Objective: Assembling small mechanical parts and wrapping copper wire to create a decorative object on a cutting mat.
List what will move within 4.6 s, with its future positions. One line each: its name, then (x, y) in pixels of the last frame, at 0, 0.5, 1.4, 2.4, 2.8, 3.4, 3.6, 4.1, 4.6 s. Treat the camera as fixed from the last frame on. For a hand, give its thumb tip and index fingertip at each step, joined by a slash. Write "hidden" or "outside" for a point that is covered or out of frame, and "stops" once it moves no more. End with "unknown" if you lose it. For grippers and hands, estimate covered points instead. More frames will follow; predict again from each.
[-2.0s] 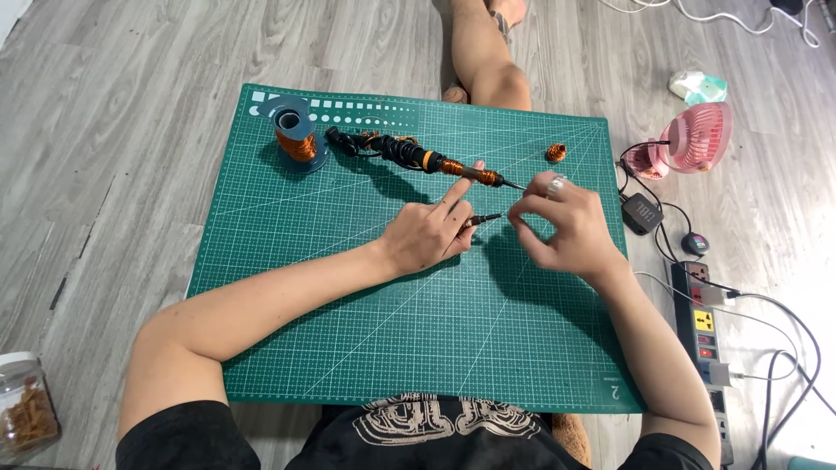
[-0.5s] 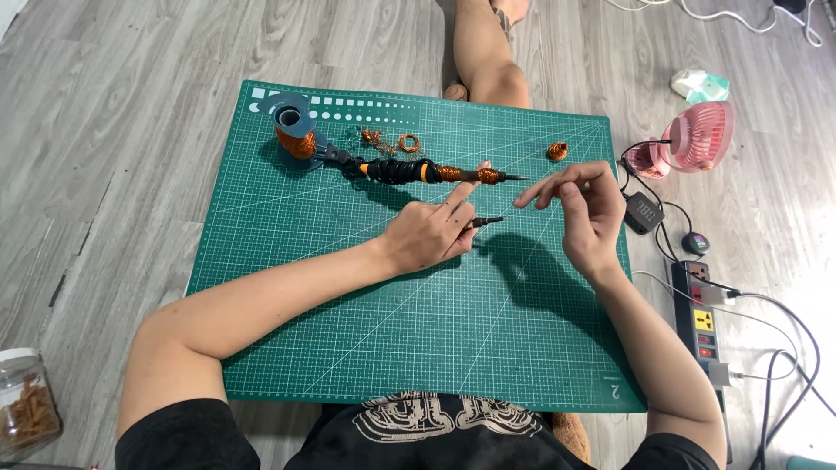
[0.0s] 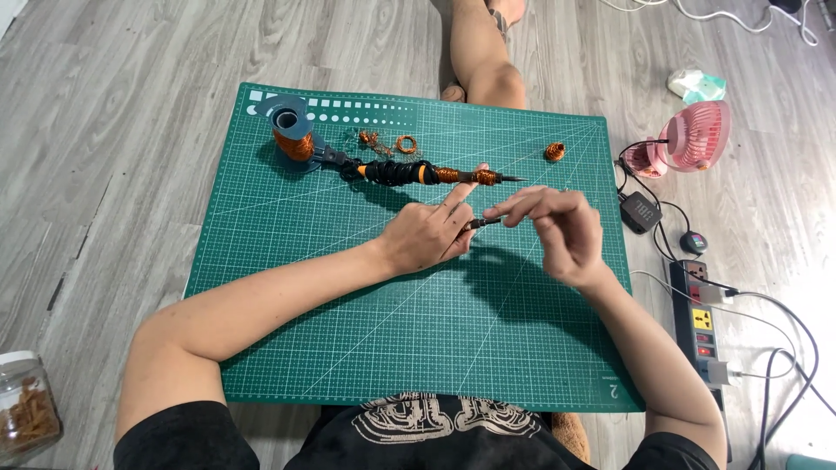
right hand: (539, 212)/(531, 219) (559, 214)/(550, 214) (546, 190)/(540, 192) (536, 180)/(542, 185) (525, 186)/(528, 178) (521, 206)/(511, 212) (528, 208)/(509, 196) (517, 193)/(516, 165) (532, 216)/(518, 202)

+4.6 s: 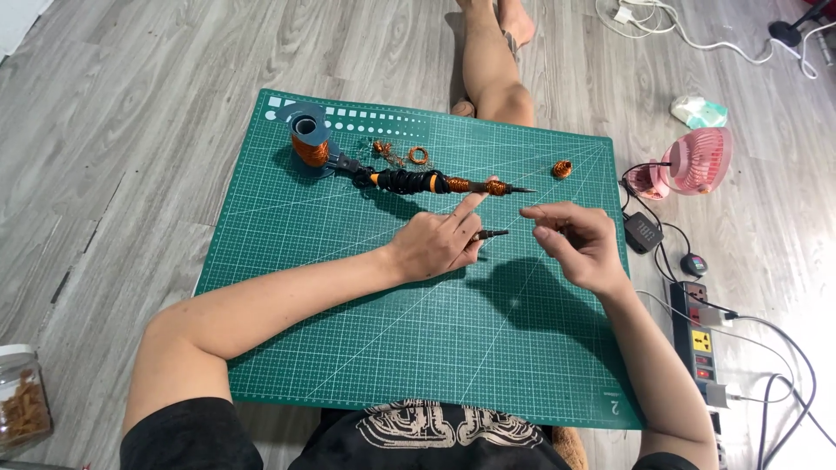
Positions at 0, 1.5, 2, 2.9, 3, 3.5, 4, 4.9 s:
small brown-handled screwdriver: (478, 235) (474, 228) (473, 227) (461, 197) (460, 197) (458, 199) (475, 228) (476, 248)
left hand: (478, 236)/(466, 230) (474, 228)/(463, 224) (475, 228)/(463, 229) (467, 199)/(465, 205) (463, 197)/(464, 206) (467, 201)/(467, 209) (485, 236)/(476, 225) (479, 249)/(475, 248)
right hand: (540, 230)/(527, 216) (552, 195)/(565, 211) (545, 192)/(562, 172) (502, 230)/(485, 219) (503, 233)/(484, 224) (503, 240)/(477, 238) (508, 230)/(477, 218) (522, 219)/(498, 221)

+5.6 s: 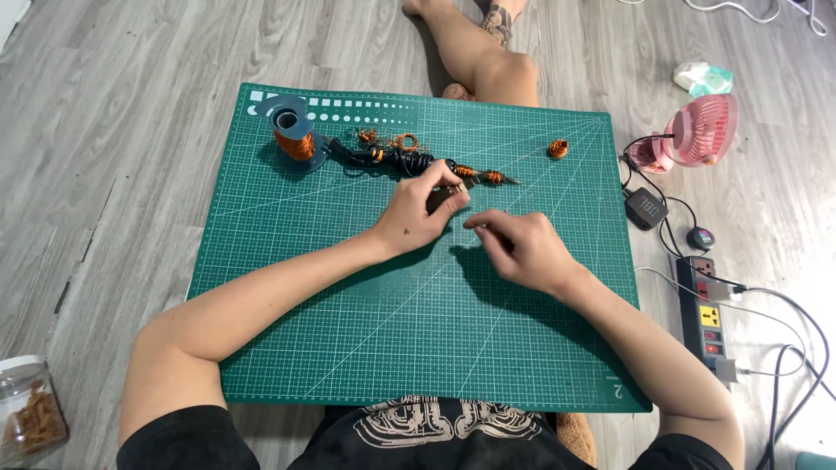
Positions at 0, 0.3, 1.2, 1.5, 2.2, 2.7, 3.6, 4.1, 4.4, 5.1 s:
small brown-handled screwdriver: (453, 191) (468, 226) (467, 218) (481, 234) (471, 223) (471, 225) (468, 213) (477, 239) (471, 233) (474, 230)
left hand: (468, 191)/(458, 185) (474, 233)/(467, 224) (472, 229)/(475, 207) (476, 238)/(484, 229) (474, 232)/(478, 220) (475, 231)/(481, 214) (471, 220)/(476, 203) (475, 240)/(484, 230) (475, 233)/(484, 222) (474, 236)/(486, 217)
right hand: (486, 227)/(467, 226) (496, 227)/(471, 228) (503, 213)/(483, 215) (503, 221)/(483, 228) (493, 212)/(486, 211) (499, 203)/(494, 205) (491, 215)/(488, 215) (493, 212)/(492, 212) stops

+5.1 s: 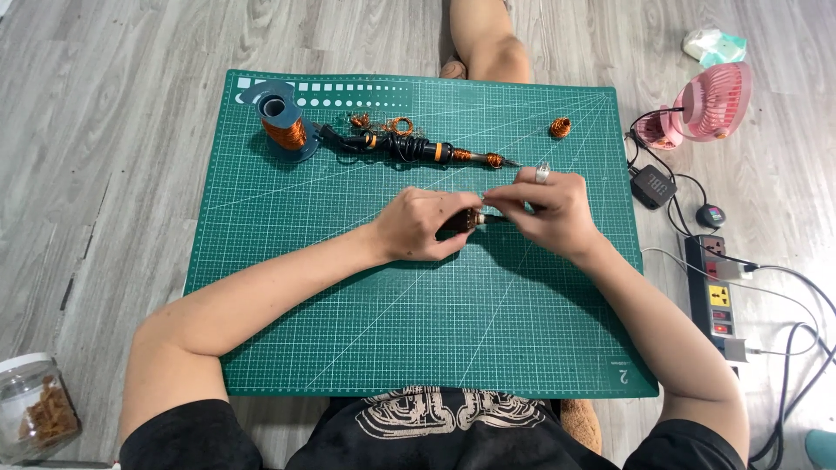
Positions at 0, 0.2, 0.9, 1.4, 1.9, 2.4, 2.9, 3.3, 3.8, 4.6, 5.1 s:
black and orange soldering iron wrapped in cord and copper wire: (419, 149) (419, 149) (419, 149) (419, 149) (419, 149) (419, 149) (419, 149) (414, 163) (413, 163) (415, 171) (416, 173)
small brown-handled screwdriver: (470, 219) (469, 225) (467, 213) (469, 213) (470, 211) (469, 221) (459, 195) (466, 215) (464, 215) (464, 211) (467, 220)
left hand: (471, 226)/(482, 206) (468, 227)/(477, 214) (469, 219)/(475, 202) (474, 217)/(483, 205) (472, 221)/(477, 200) (471, 225)/(475, 214) (466, 205)/(465, 185) (468, 223)/(472, 202) (462, 221)/(471, 206) (462, 217)/(467, 204) (466, 223)/(473, 212)
right hand: (493, 196)/(490, 204) (486, 196)/(485, 194) (494, 190)/(489, 201) (489, 187)/(492, 184) (495, 187)/(497, 190) (490, 192)/(491, 189) (483, 202)/(480, 201) (485, 195)/(487, 199) stops

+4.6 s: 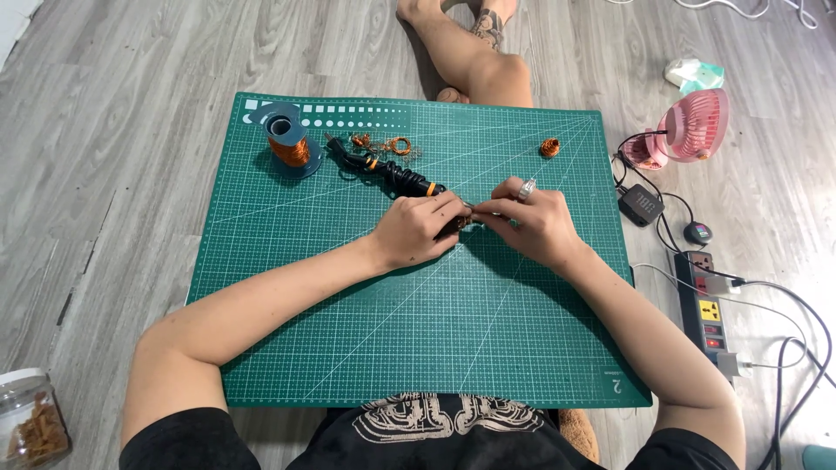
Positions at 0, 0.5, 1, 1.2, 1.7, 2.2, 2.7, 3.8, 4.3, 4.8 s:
black and orange soldering iron wrapped in cord and copper wire: (414, 183) (415, 185) (404, 184) (403, 182) (403, 181) (405, 182) (396, 185) (395, 180) (396, 180) (400, 160)
small brown-handled screwdriver: (461, 222) (463, 230) (447, 200) (447, 200) (446, 199) (450, 203) (450, 207) (446, 200) stops
left hand: (459, 227)/(464, 215) (463, 233)/(470, 223) (453, 205)/(453, 192) (454, 204)/(452, 190) (453, 201)/(452, 191) (455, 204)/(454, 195) (460, 206)/(455, 199) (457, 202)/(447, 193) stops
right hand: (481, 208)/(483, 210) (480, 210)/(481, 206) (469, 222)/(469, 220) (469, 223)/(470, 219) (500, 237)/(489, 224) (498, 246)/(488, 231) (484, 235)/(485, 232) (492, 240)/(484, 230) (480, 234)/(487, 230) (506, 179)/(507, 180)

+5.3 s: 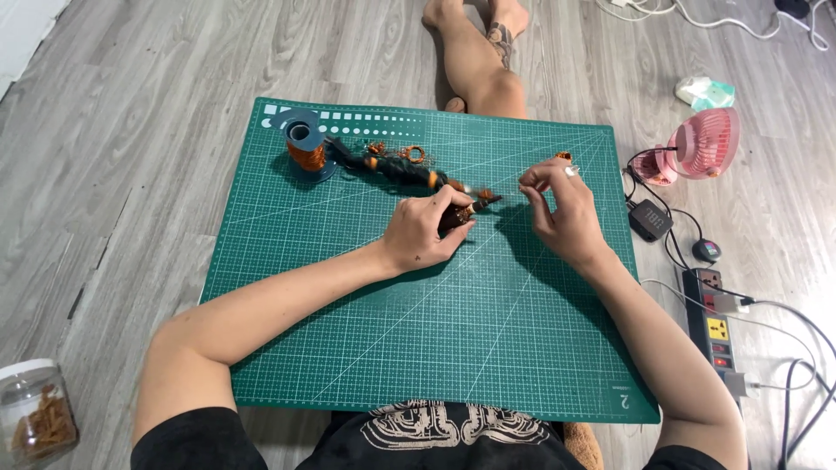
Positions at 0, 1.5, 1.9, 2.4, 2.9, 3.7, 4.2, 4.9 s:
black and orange soldering iron wrapped in cord and copper wire: (418, 175) (426, 184) (424, 181) (429, 177) (432, 174) stops
right hand: (523, 183)/(528, 184) (505, 210)/(503, 204) (511, 201)/(520, 197) (514, 190)/(526, 187) (518, 197)/(513, 187) (536, 196)/(524, 191) (536, 178)/(528, 163) (531, 190)/(532, 188)

